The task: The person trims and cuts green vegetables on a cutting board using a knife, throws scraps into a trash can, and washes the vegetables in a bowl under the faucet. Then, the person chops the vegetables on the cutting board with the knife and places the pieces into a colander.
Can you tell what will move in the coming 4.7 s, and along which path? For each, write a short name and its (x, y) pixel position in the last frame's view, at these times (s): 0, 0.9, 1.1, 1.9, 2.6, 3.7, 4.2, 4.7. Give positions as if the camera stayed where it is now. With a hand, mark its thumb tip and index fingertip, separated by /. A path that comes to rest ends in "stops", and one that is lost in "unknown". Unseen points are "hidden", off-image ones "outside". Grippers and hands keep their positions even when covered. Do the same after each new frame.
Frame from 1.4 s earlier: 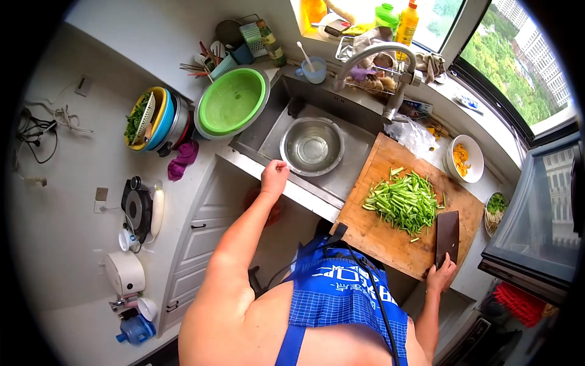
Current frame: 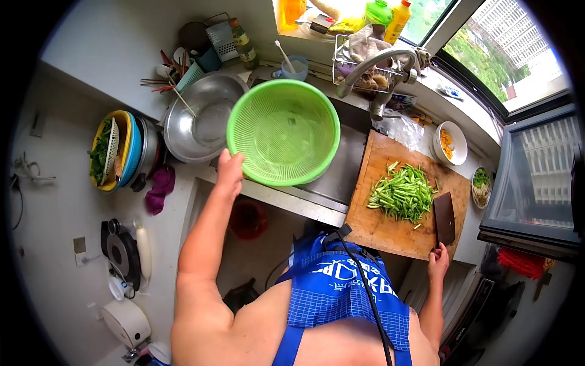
green plastic colander: (283, 133) (305, 140) (300, 136) (316, 142) (329, 160) stops
cleaver with wooden handle: (444, 222) (445, 223) (445, 224) (449, 224) (449, 223) (449, 220) (444, 213) (415, 178)
pile of chopped green vegetables: (402, 193) (402, 193) (402, 193) (402, 193) (400, 192) (334, 168) stops
left hand: (241, 152)/(240, 148) (272, 146)/(270, 142) (267, 141)/(263, 139) (281, 149)/(279, 145) (306, 163)/(308, 150) stops
right hand: (432, 252)/(440, 241) (434, 271)/(441, 261) (432, 262)/(439, 252) (436, 251)/(447, 240) (394, 217)/(418, 182) (426, 218)/(438, 200) (436, 241)/(445, 227) (422, 211)/(424, 196)

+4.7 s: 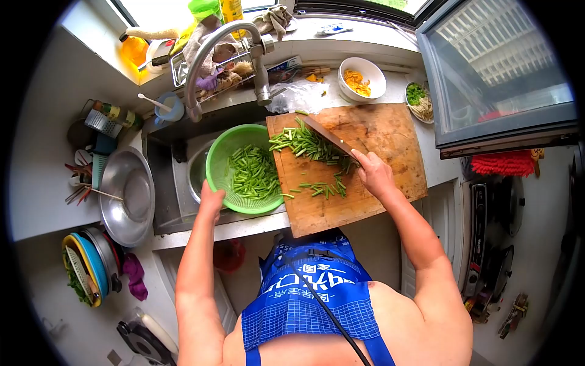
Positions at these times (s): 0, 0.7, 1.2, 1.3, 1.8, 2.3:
cleaver with wooden handle: (333, 140) (370, 157) (306, 152) (276, 147) (357, 178) (292, 179)
right hand: (360, 167)/(353, 151) (379, 186)/(377, 169) (324, 180)/(321, 163) (304, 177)/(298, 159) (358, 211)/(361, 192) (296, 212)/(300, 192)

